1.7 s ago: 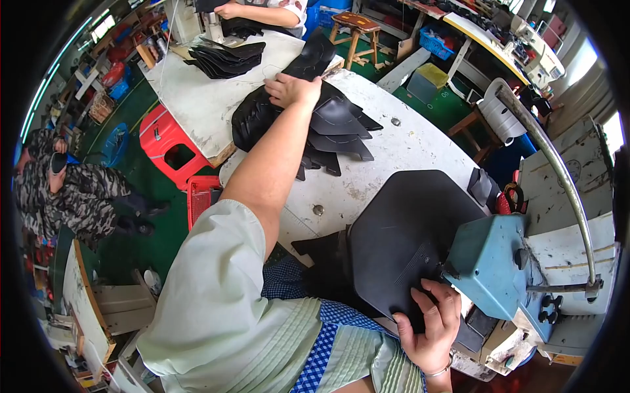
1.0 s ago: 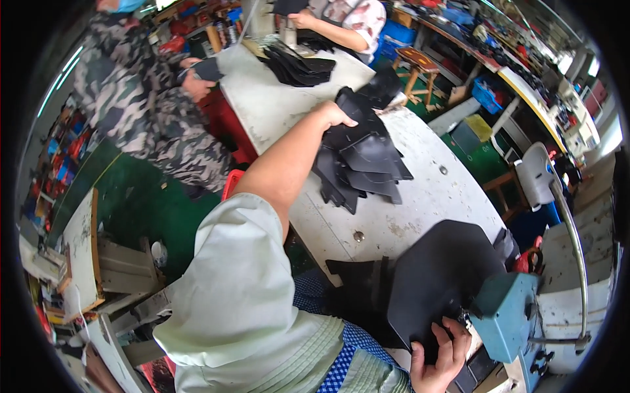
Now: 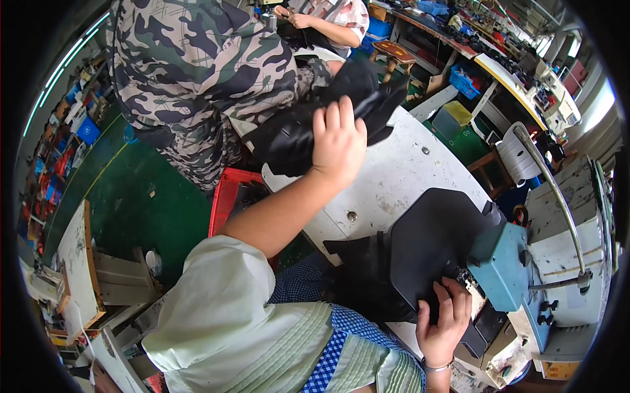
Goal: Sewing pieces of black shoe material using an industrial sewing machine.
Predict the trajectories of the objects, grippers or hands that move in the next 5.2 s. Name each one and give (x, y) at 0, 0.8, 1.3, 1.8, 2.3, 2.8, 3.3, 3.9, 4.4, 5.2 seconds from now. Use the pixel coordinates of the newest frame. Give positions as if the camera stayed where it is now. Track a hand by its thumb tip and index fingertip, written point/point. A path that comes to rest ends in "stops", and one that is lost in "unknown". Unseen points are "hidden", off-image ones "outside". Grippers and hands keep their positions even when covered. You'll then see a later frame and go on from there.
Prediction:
stack of black shoe pieces: (320, 123) (329, 161) (338, 158) stops
black seamed shoe upper: hidden (348, 171) (353, 172) (415, 266) (381, 286) (382, 307) (398, 311) (401, 301) (401, 296) (408, 286)
left hand: (355, 127)/(350, 122) (349, 172)/(345, 161) (354, 137)/(345, 137) (390, 248)/(403, 232) (393, 263)/(402, 250) (399, 275)/(428, 277) (410, 308)/(440, 278) (416, 297)/(440, 270) (415, 294)/(441, 266) (426, 278)/(442, 267)
right hand: (422, 302)/(438, 286) (421, 301)/(436, 286) (422, 301)/(438, 285) (386, 307)/(383, 281) (408, 318)/(411, 296) (432, 316)/(439, 291) (444, 306)/(448, 286) (447, 296)/(451, 279) (445, 301)/(449, 284) (443, 304)/(449, 286)

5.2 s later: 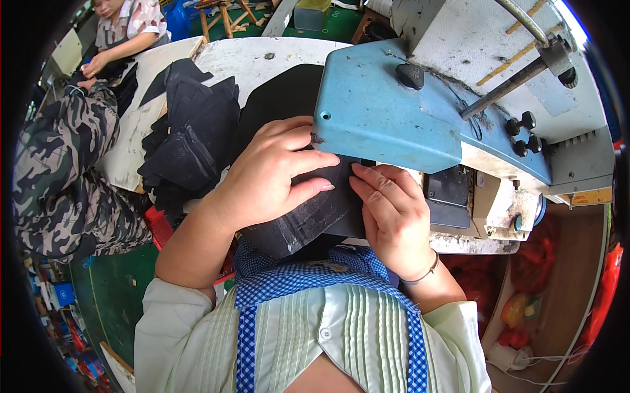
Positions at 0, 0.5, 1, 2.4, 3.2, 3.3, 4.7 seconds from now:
black seamed shoe upper: (305, 211) (312, 202) (314, 204) (303, 171) (291, 151) (291, 151) (267, 283)
left hand: (323, 188)/(331, 164) (319, 180)/(329, 168) (319, 188)/(338, 164) (341, 198)/(341, 156) (333, 170)/(339, 136) (333, 169)/(338, 135) (242, 274)/(259, 237)
right hand: (372, 201)/(358, 179) (372, 199)/(358, 179) (373, 198)/(358, 178) (369, 197)/(362, 169) (372, 190)/(352, 158) (372, 189)/(352, 157) (325, 273)/(322, 250)

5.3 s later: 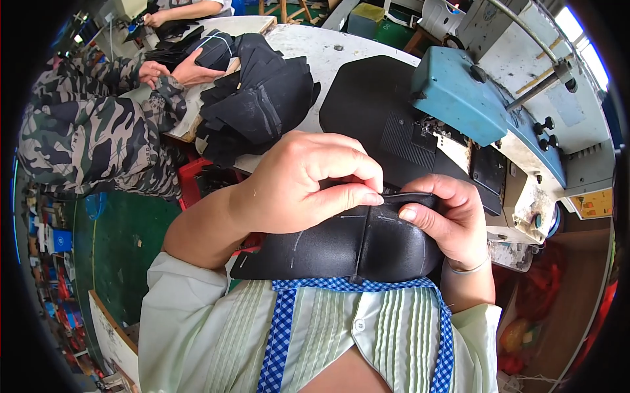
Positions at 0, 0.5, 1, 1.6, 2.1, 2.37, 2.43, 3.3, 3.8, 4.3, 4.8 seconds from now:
black seamed shoe upper: (354, 241) (349, 238) (354, 230) (359, 224) (362, 226) (346, 229) (345, 230) (302, 165) (297, 157) stops
black seamed shoe upper: (264, 111) (264, 111) (264, 111) (264, 111) (264, 111) (264, 111) (264, 111) (264, 111) (265, 111) (267, 112) (283, 92)
left hand: (368, 204)/(372, 191) (356, 199)/(358, 200) (344, 175)/(347, 191) (343, 179)/(347, 178) (318, 152)/(342, 165) (313, 154)/(343, 171) (310, 156)/(339, 171) (354, 176)/(362, 158) (266, 106)/(252, 96) (269, 102)/(258, 94) (267, 80)/(254, 76)
right hand: (398, 217)/(397, 200) (397, 207)/(396, 184) (406, 218)/(401, 183) (413, 215)/(415, 162) (429, 204)/(443, 167) (433, 207)/(450, 168) (433, 208)/(449, 168) (437, 164)/(448, 140) (431, 168)/(436, 150) (431, 165)/(435, 149) (427, 170)/(447, 142)

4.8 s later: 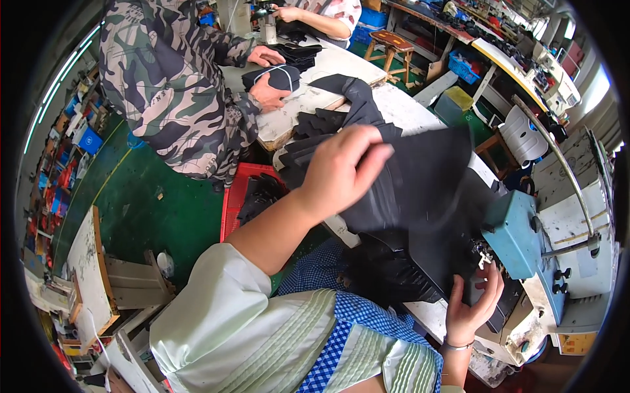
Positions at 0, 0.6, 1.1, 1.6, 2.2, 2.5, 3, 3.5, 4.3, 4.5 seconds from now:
black seamed shoe upper: (404, 182) (410, 285) (419, 262) (425, 274) (426, 272) (428, 269) (430, 262) (435, 255) (446, 250) (448, 250)
left hand: (385, 154)/(377, 146) (424, 259)/(416, 244) (428, 245)/(449, 228) (437, 267)/(457, 246) (444, 264)/(461, 241) (441, 261)/(460, 239) (447, 251)/(463, 238) (450, 245)/(468, 233) (445, 257)/(462, 236) (444, 258)/(463, 241)
right hand: (462, 279)/(488, 264) (465, 294)/(473, 294) (455, 287)/(461, 266) (462, 275)/(464, 257) (463, 276)/(470, 254) (466, 277)/(468, 257) (465, 275)/(471, 256) (467, 272)/(473, 256) stops

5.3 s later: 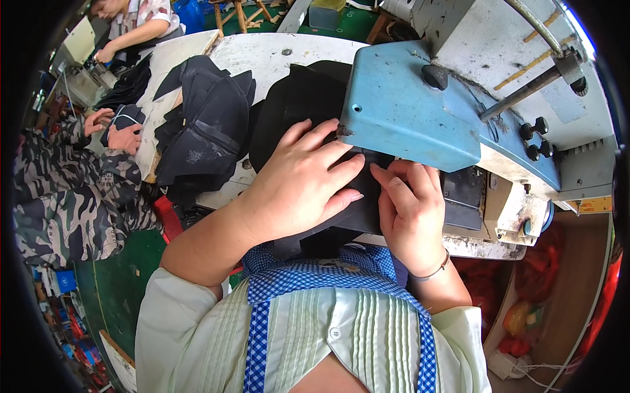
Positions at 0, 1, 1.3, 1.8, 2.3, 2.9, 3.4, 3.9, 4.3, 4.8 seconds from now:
black seamed shoe upper: (320, 172) (313, 142) (312, 125) (287, 153) (245, 153) (284, 184) stops
left hand: (348, 196)/(358, 162) (350, 155)/(352, 128) (346, 131)/(351, 100) (299, 184)/(313, 157) (241, 154)/(238, 142) (201, 90)/(199, 88) (172, 102)/(171, 95) (167, 100)/(164, 98) (160, 109)/(162, 99) (160, 111)/(162, 105)
right hand: (386, 188)/(378, 170) (392, 184)/(375, 157) (395, 181)/(381, 158) (374, 191)/(376, 163) (329, 244)/(326, 183) (331, 232)/(330, 188) (322, 227)/(324, 178) (316, 224)/(321, 169) stops

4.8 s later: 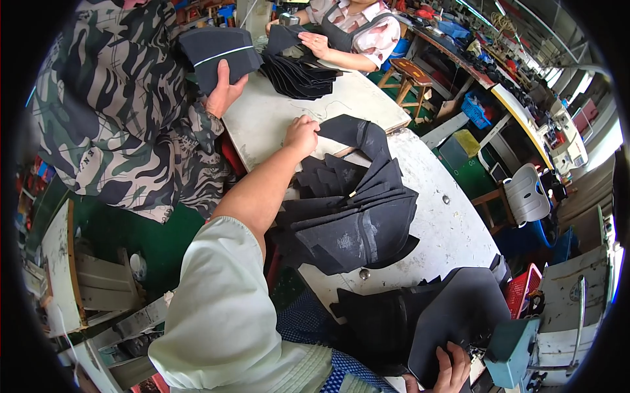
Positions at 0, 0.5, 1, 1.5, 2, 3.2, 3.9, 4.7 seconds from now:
black seamed shoe upper: (356, 237) (356, 237) (367, 236) (394, 251) outside (428, 377) (432, 371) (434, 370)
left hand: (312, 134)/(317, 131) (310, 131)/(313, 130) (374, 224)/(369, 208) (378, 205)/(378, 193) (405, 362)/(411, 353) (431, 368)/(456, 347) (438, 357)/(465, 342) (446, 345)/(464, 331)
right hand: (407, 375)/(442, 348) (410, 372)/(444, 347) (410, 370)/(444, 347) (406, 371)/(450, 349) (419, 391)/(433, 379) (450, 372)/(463, 354) stops

